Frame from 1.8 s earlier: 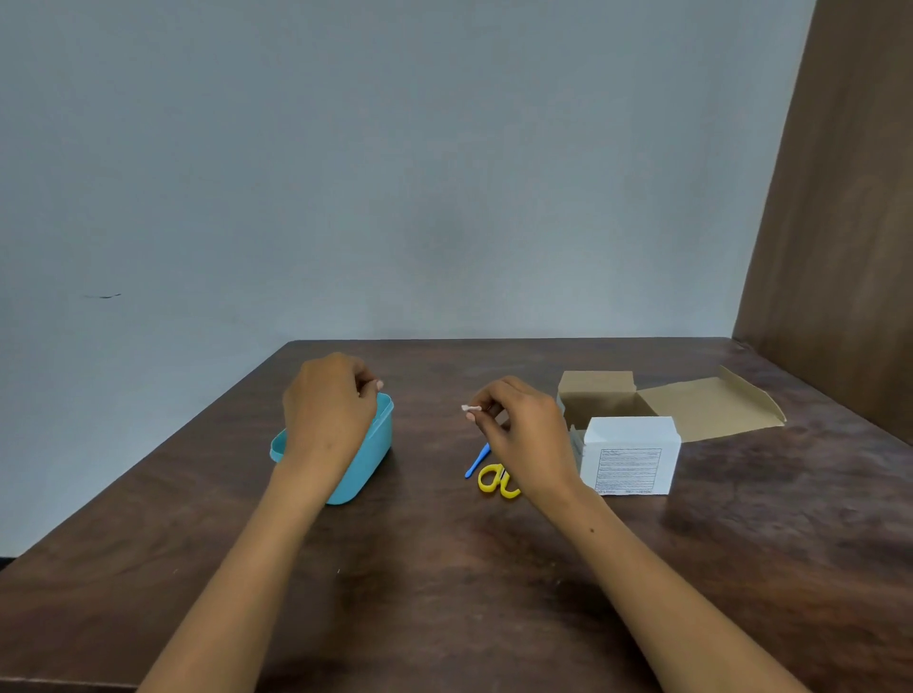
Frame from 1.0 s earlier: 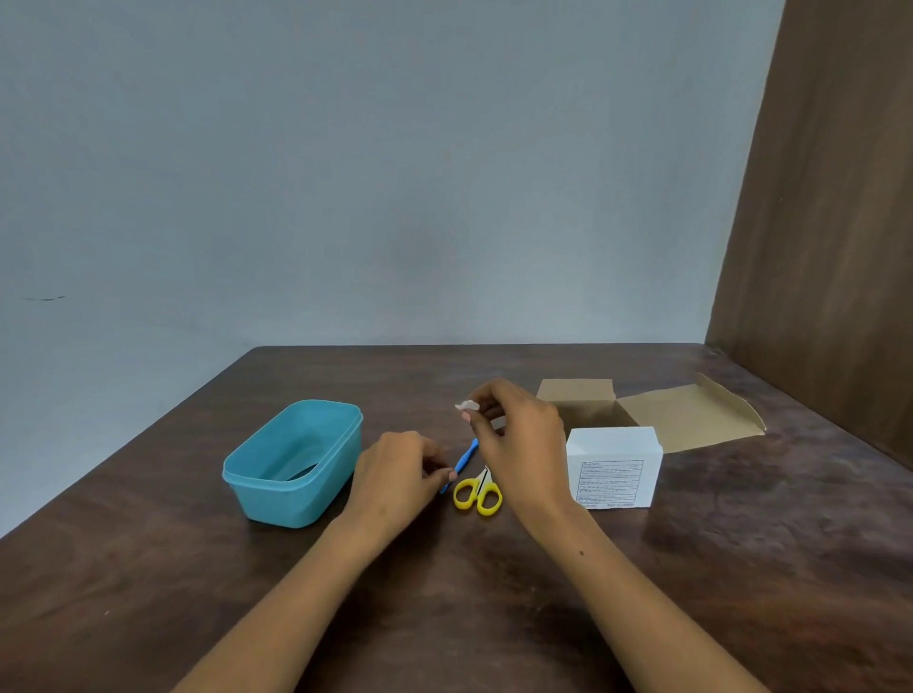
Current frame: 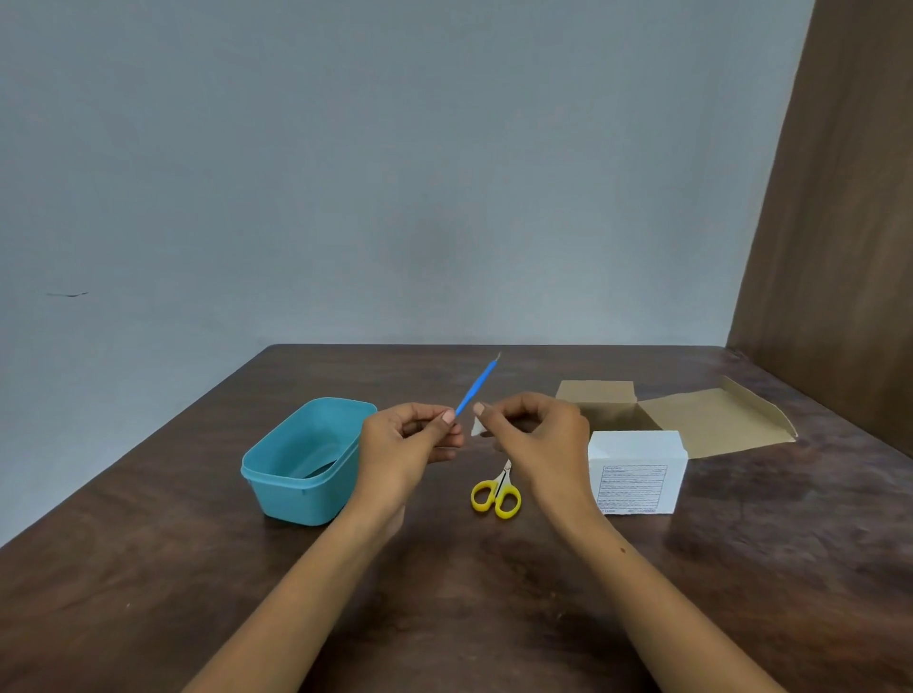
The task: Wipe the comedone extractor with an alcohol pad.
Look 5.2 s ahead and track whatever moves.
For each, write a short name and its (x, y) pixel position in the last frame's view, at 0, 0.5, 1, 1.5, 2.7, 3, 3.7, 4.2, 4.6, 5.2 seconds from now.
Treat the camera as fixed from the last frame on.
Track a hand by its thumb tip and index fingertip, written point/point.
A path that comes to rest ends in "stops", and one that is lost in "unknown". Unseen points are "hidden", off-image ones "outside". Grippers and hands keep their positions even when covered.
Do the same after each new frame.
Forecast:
blue comedone extractor: (469, 394) (479, 391) (482, 387) (459, 418) (448, 417) (447, 419) (444, 410) (449, 408) (458, 407) (453, 437)
white alcohol pad: (478, 424) (475, 410) (471, 405) (458, 445) (456, 458) (454, 462) (454, 453) (454, 444) (461, 440) (453, 448)
left hand: (449, 413)/(455, 413) (461, 414)/(458, 412) (467, 418)/(469, 420) (464, 406)/(467, 408) (448, 400)/(467, 404) (447, 400)/(464, 404) (451, 405)/(460, 405) (457, 407)/(468, 409) (464, 410)/(481, 411) (454, 406)/(470, 410)
right hand: (479, 405)/(483, 420) (493, 416)/(488, 398) (477, 403)/(470, 395) (453, 434)/(482, 411) (452, 456)/(487, 432) (453, 465)/(478, 435) (452, 454)/(482, 426) (450, 446)/(472, 419) (460, 439)/(485, 413) (452, 450)/(472, 423)

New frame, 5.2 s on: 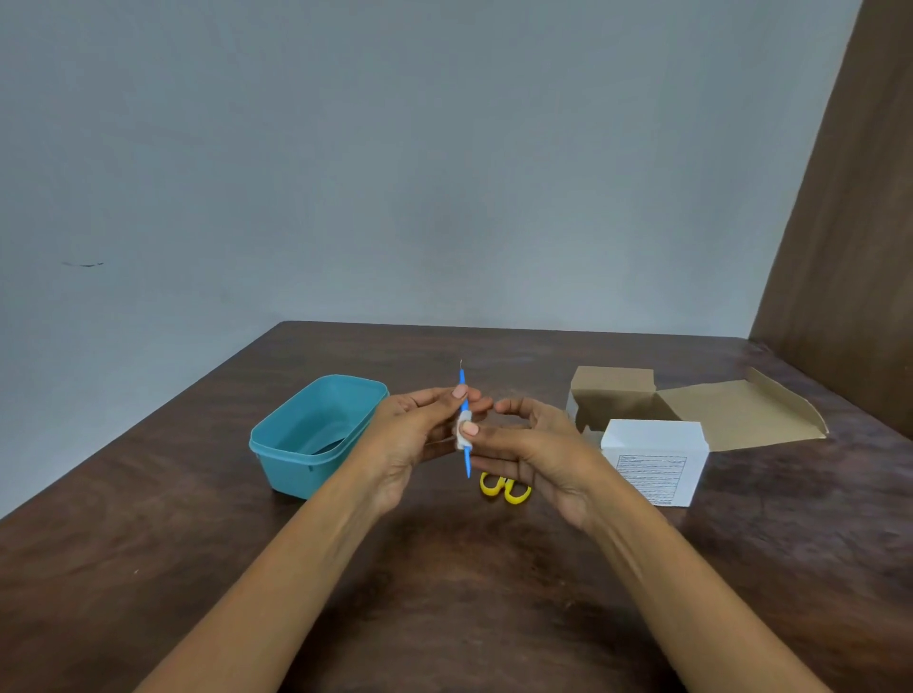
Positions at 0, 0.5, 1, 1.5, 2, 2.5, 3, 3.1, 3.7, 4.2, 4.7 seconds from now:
blue comedone extractor: (465, 419) (473, 425) (465, 420) (509, 379) (515, 366) (514, 366) (510, 374) (507, 372) (506, 377) (505, 377) (504, 386)
white alcohol pad: (464, 430) (473, 418) (465, 443) (505, 388) (508, 376) (503, 380) (500, 384) (497, 384) (498, 382) (516, 363) (520, 363)
left hand: (466, 387)/(482, 392) (474, 392)/(493, 399) (465, 387)/(484, 394) (470, 377)/(488, 396) (493, 396)/(503, 421) (488, 392)/(491, 427) (478, 389)/(483, 426) (480, 389)/(483, 426) (484, 384)/(498, 414) (482, 388)/(489, 422) (487, 401)/(485, 434)
right hand: (463, 432)/(485, 405) (471, 424)/(497, 398) (461, 447)/(473, 416) (498, 391)/(532, 375) (509, 375)/(550, 356) (501, 379)/(540, 355) (494, 383)/(539, 362) (493, 382)/(535, 361) (492, 382)/(537, 357) (516, 367)/(558, 349) (509, 371)/(548, 354)

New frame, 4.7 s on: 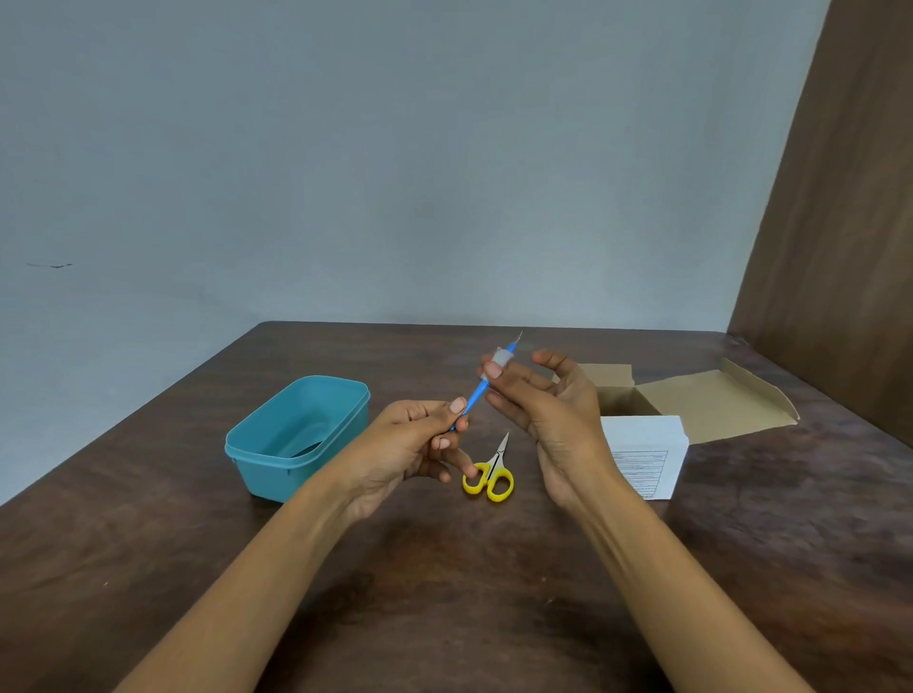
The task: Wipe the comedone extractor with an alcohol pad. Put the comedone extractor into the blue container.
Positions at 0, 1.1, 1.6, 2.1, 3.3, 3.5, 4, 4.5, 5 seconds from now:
blue comedone extractor: (484, 384) (461, 422) (456, 411) (452, 414) (444, 409) (442, 405) (438, 396) (328, 381) (303, 438)
white alcohol pad: (499, 360) (495, 365) (492, 373) (491, 380) (496, 388) (512, 371) (471, 408) (444, 430) (445, 431)
left hand: (467, 399)/(466, 433) (472, 399)/(486, 423) (462, 406)/(469, 403) (464, 413)/(468, 406) (456, 411)/(464, 398) (454, 407)/(461, 393) (447, 397)/(453, 387) (353, 366)/(345, 364) (336, 416)/(326, 415)
right hand: (489, 368)/(527, 351) (485, 373)/(520, 351) (483, 379)/(519, 365) (478, 386)/(520, 369) (483, 389)/(522, 373) (501, 374)/(546, 364) (466, 408)/(477, 406) (441, 433)/(456, 419) (441, 433)/(453, 428)

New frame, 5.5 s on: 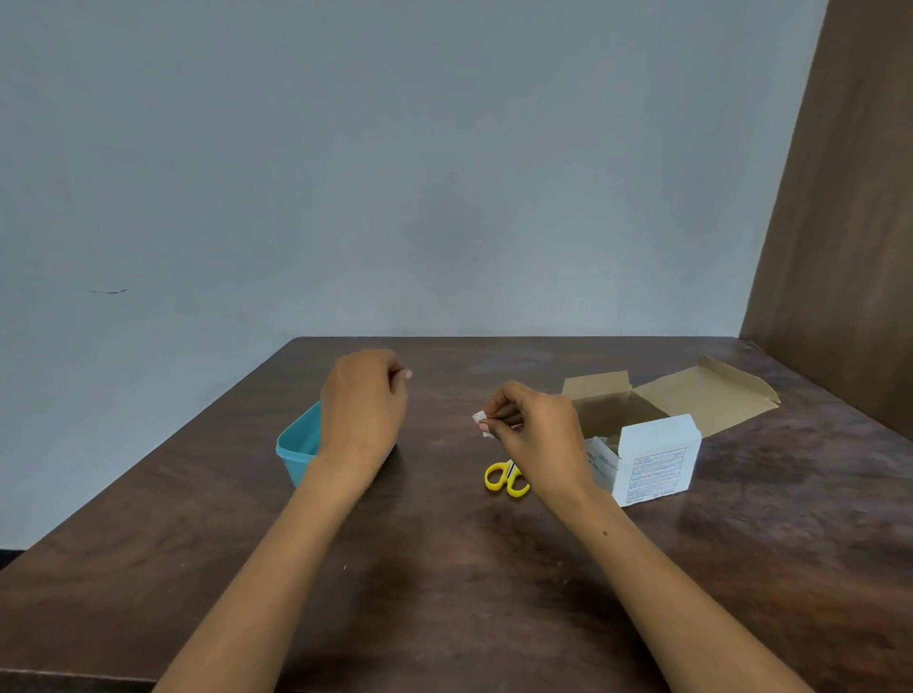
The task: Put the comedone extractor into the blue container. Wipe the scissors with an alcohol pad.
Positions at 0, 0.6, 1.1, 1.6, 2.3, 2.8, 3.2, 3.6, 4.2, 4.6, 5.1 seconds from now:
white alcohol pad: (481, 420) (506, 407) (495, 418) (499, 420) (511, 397) (516, 383) (500, 399) (498, 396) (477, 424) (481, 414) (488, 407)
yellow-handled scissors: (508, 474) (508, 474) (506, 480) (502, 488) (477, 437) (492, 409) (482, 399) (492, 408) (474, 400) stops
left hand: (402, 362)/(401, 379) (510, 457)/(497, 444) (507, 476)/(490, 472) (507, 477)/(485, 473) (480, 428)/(481, 435) (481, 406)/(479, 411) (481, 408)/(473, 409) (490, 418)/(490, 410) (467, 406)/(471, 402) stops
right hand: (480, 416)/(489, 417) (516, 406)/(511, 393) (499, 408)/(503, 412) (500, 412)/(502, 418) (513, 395)/(510, 388) (514, 381)/(518, 365) (495, 402)/(490, 396) (504, 399)/(496, 391) (486, 423)/(471, 418) (491, 414)/(477, 404) (500, 412)/(485, 402)

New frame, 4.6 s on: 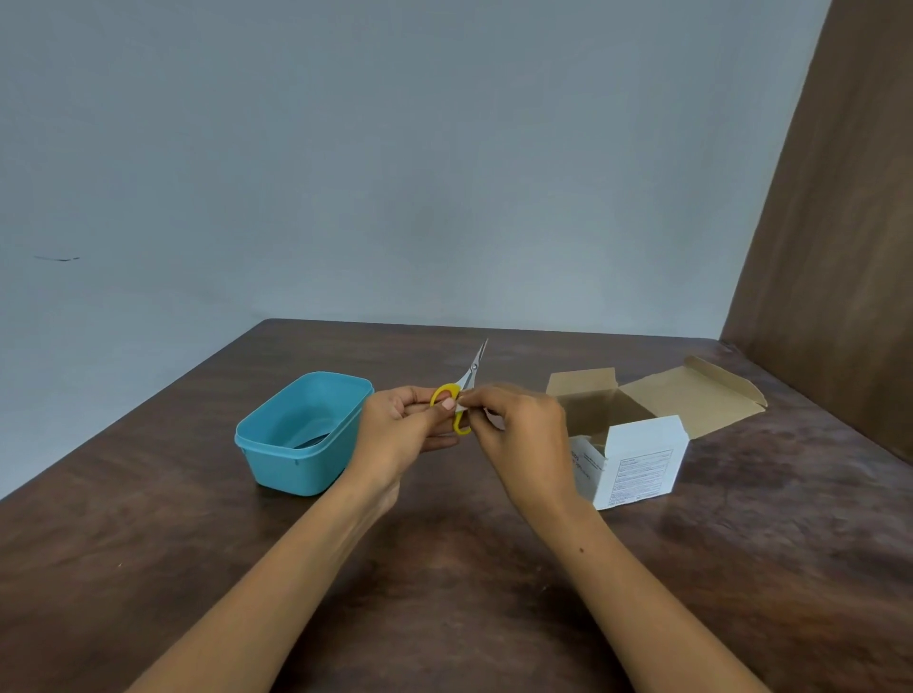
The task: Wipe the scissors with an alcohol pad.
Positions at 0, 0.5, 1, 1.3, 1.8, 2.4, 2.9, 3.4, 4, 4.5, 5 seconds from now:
white alcohol pad: (462, 407) (469, 401) (463, 403) (478, 395) (475, 394) (464, 395) (469, 401) (457, 425) (451, 425) (457, 406) (456, 432)
yellow-handled scissors: (461, 393) (459, 394) (458, 400) (470, 407) (469, 408) (465, 413) (456, 397) (448, 392) (452, 395) (446, 386) (445, 384)
left hand: (455, 398)/(458, 396) (453, 399)/(456, 397) (453, 401)/(455, 401) (466, 407)/(469, 407) (467, 405)/(468, 403) (467, 406)/(469, 406) (452, 395)/(453, 397) (441, 393)/(443, 391) (444, 395)/(445, 393) (439, 390)/(435, 391) (439, 394)/(433, 395)
right hand: (473, 408)/(458, 397) (481, 406)/(467, 395) (474, 409)/(459, 401) (488, 398)/(477, 388) (479, 396)/(476, 386) (473, 402)/(464, 392) (481, 405)/(466, 399) (464, 422)/(448, 419) (452, 428)/(454, 424) (465, 410)/(469, 407) (464, 432)/(463, 428)

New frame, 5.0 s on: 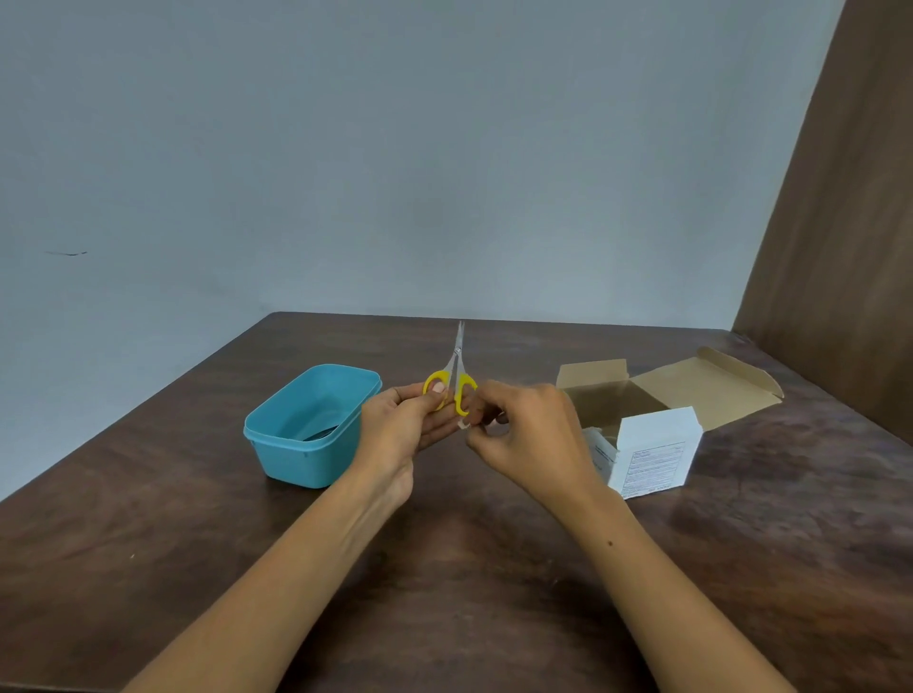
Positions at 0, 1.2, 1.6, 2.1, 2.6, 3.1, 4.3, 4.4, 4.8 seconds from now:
white alcohol pad: (465, 424) (495, 391) (484, 391) (479, 394) (470, 385) (466, 401) (462, 409) (463, 403) (507, 367)
yellow-handled scissors: (454, 376) (473, 385) (462, 378) (468, 381) (460, 388) (465, 382) (460, 385) (462, 383) (476, 402)
left hand: (447, 386)/(441, 387) (461, 391)/(455, 390) (452, 385)/(449, 384) (459, 388)/(456, 382) (459, 394)/(471, 393) (466, 400)/(483, 392) (458, 370)/(482, 385) (458, 370)/(483, 387) (467, 375)/(500, 406)
right hand: (473, 424)/(472, 420) (499, 387)/(488, 375) (487, 391)/(480, 377) (484, 387)/(481, 377) (475, 389)/(464, 377) (457, 406)/(456, 389) (469, 410)/(458, 398) (473, 404)/(463, 394) (516, 369)/(511, 363)

